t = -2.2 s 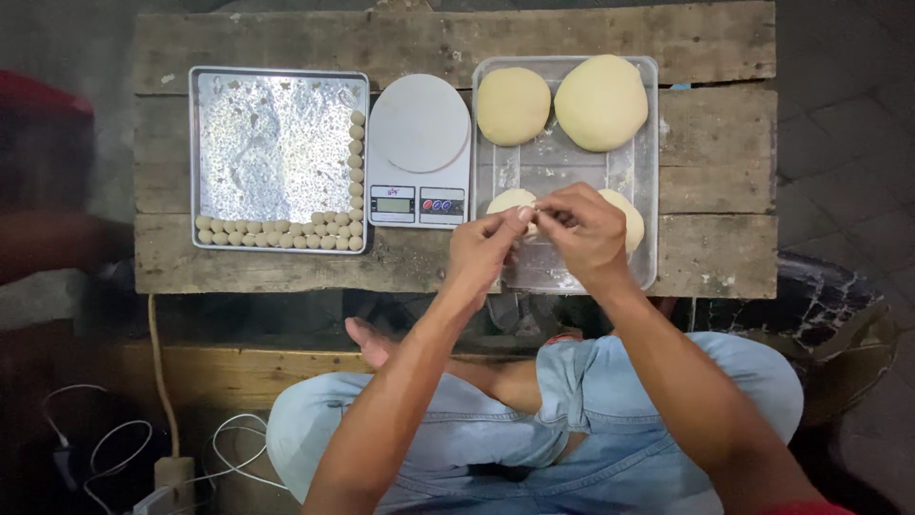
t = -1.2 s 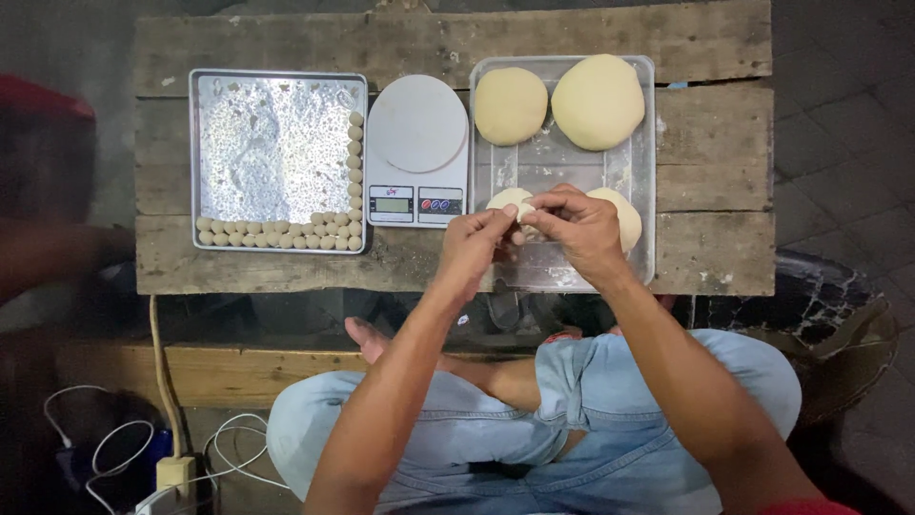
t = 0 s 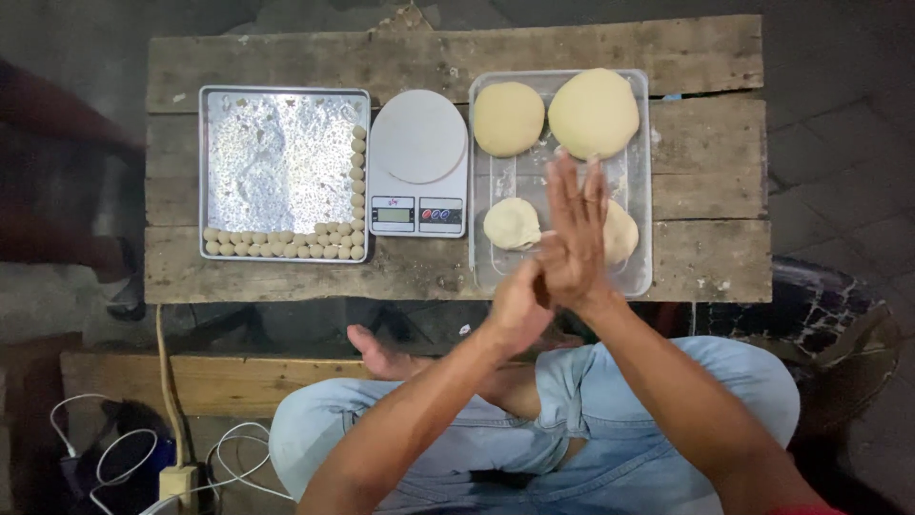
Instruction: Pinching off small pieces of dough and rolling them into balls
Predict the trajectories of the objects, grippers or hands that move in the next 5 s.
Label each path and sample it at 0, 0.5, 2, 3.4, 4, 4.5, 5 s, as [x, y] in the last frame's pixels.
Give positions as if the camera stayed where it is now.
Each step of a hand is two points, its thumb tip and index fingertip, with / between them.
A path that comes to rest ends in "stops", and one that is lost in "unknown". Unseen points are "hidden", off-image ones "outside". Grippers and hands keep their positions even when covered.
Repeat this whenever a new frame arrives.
small dough ball: hidden hidden hidden hidden hidden [344, 130] [359, 118]
left hand: [555, 278]/[557, 268] [562, 304]/[556, 270] [574, 490]/[599, 492] [548, 417]/[554, 420] [346, 192]/[336, 172] [344, 126]/[344, 115] [354, 119]/[357, 104]
right hand: [540, 244]/[546, 171] [528, 267]/[540, 189] outside [557, 446]/[572, 375] [565, 389]/[586, 355] [562, 371]/[570, 340] [564, 369]/[569, 342]

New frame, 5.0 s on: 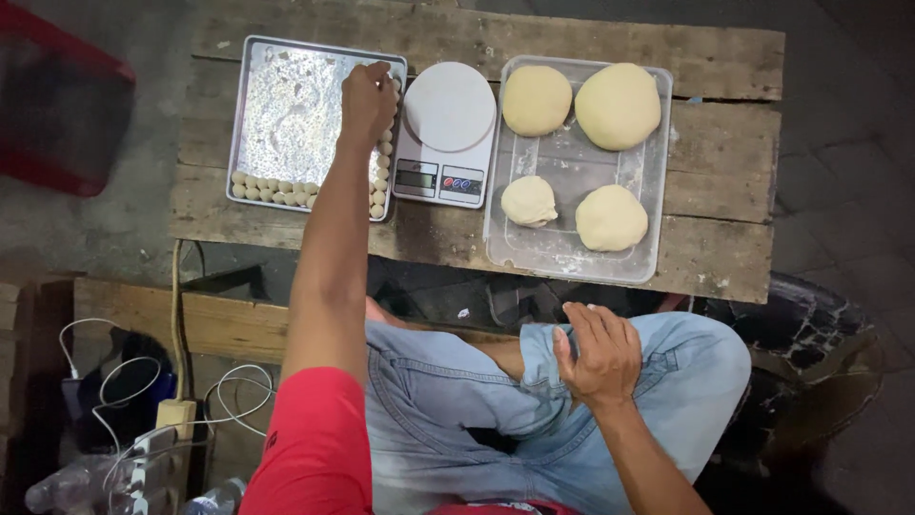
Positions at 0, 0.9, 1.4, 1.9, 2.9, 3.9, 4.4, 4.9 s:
small dough ball: [392, 76] [395, 95] stops
small dough ball: hidden hidden hidden hidden [578, 255] [581, 249] [572, 232] [576, 244]
smallest pale dough lump: [529, 200] [540, 197] [532, 196] [531, 197] [540, 206] [535, 207] [517, 196] [540, 215]
left hand: [385, 79]/[389, 67] [519, 246]/[538, 195] [525, 247]/[542, 197] [528, 245]/[550, 204] [537, 255]/[556, 197] [564, 256]/[570, 247] [573, 257]/[555, 240] [531, 215]/[536, 185]
right hand: [559, 329]/[567, 305] [547, 229]/[565, 203] [539, 220]/[550, 200] [550, 218]/[556, 211] [584, 261]/[595, 253] [585, 251]/[593, 243] [580, 249]/[592, 239] [593, 249]/[592, 239]

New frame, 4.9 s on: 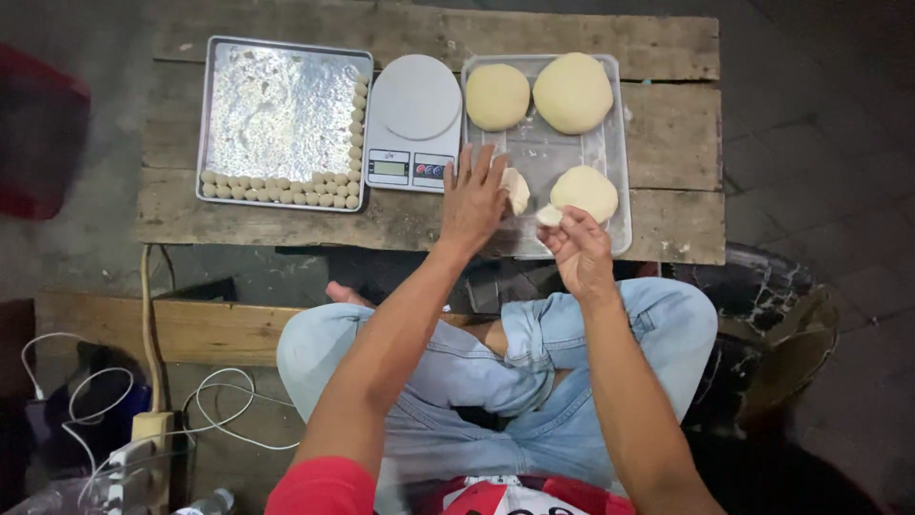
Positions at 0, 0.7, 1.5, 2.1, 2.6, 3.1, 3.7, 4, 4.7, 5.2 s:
small dough ball: [549, 216] [533, 200] [417, 105] [478, 168] [530, 222] [536, 212] [543, 211] [537, 206] [542, 214] hidden
left hand: [504, 193]/[506, 162] [532, 206]/[538, 194] [395, 108]/[408, 101] [404, 94]/[403, 87] [529, 221]/[532, 220] [534, 211]/[534, 202] [548, 216]/[539, 217] [536, 210]/[534, 199] [537, 211]/[537, 202] [553, 210]/[546, 211]
right hand: [566, 219]/[564, 210] [561, 227]/[562, 184] [548, 219]/[548, 209] [546, 221]/[547, 210] [528, 223]/[534, 212] [532, 224]/[539, 208] [548, 217]/[552, 208] [545, 216]/[551, 206] [543, 217]/[545, 204] [548, 219]/[550, 211]

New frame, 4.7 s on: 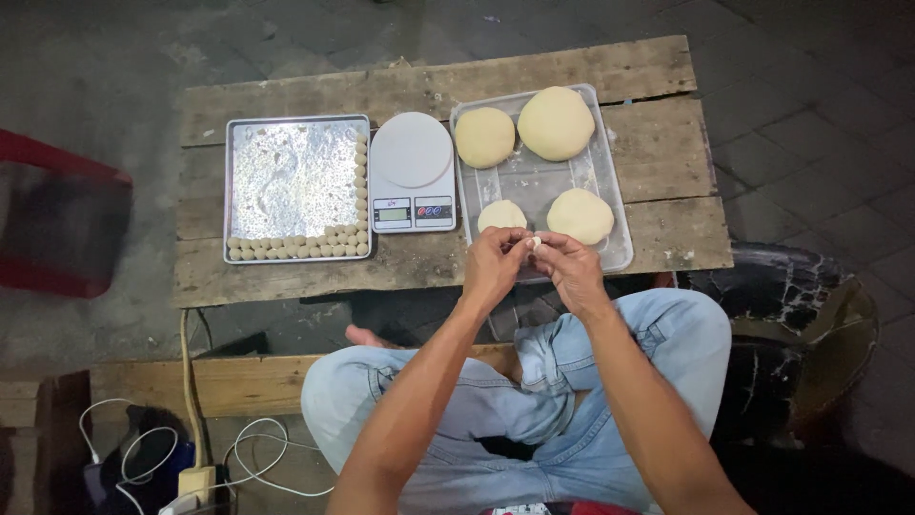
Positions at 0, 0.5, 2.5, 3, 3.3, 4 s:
small dough ball: [535, 243] hidden hidden hidden hidden [502, 261]
left hand: [528, 242]/[528, 233] [543, 239]/[538, 240] [542, 289]/[556, 272] [563, 310]/[546, 237] [571, 319]/[560, 292] [524, 261]/[521, 256]
right hand: [536, 246]/[537, 234] [544, 246]/[545, 239] [512, 264]/[521, 204] [489, 336]/[486, 258] [511, 305]/[520, 239] [545, 304]/[570, 263]

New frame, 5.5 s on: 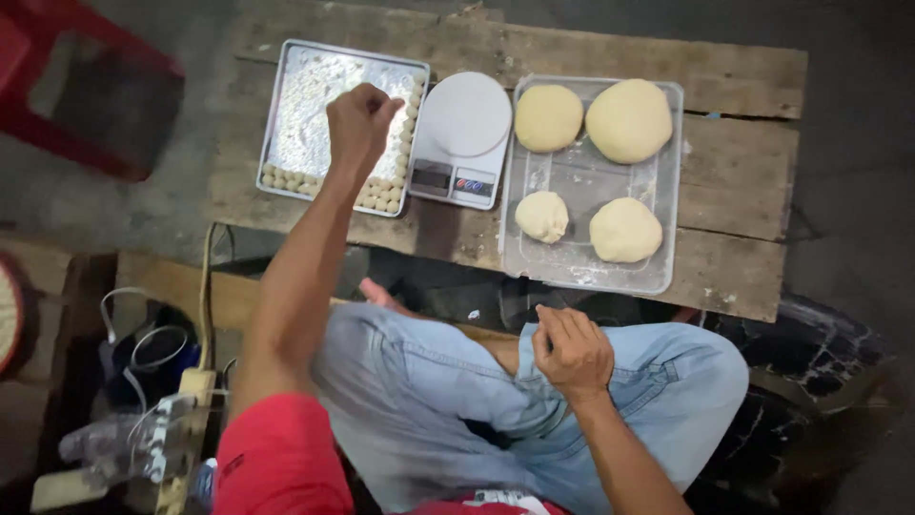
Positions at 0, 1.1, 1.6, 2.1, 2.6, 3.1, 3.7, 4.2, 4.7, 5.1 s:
left hand: [398, 103]/[390, 114] [381, 497]/outside [379, 498]/outside [368, 495]/[325, 508] [381, 507]/[329, 512] stops

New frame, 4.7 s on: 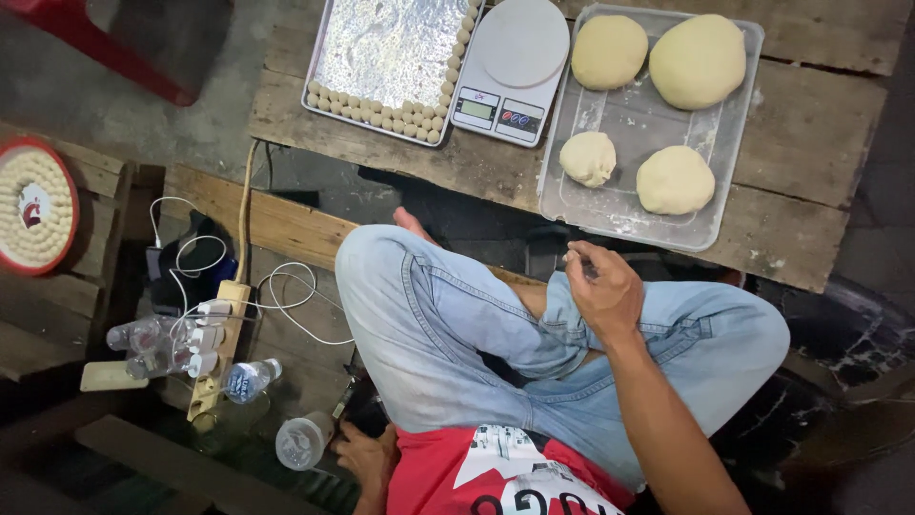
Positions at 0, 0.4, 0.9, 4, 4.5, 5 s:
smallest pale dough lump: [588, 159] [588, 159] [588, 159] [588, 159] [588, 159] [601, 120]
left hand: [392, 424]/[339, 421] [390, 426]/[339, 422] [360, 387]/[345, 389] unknown

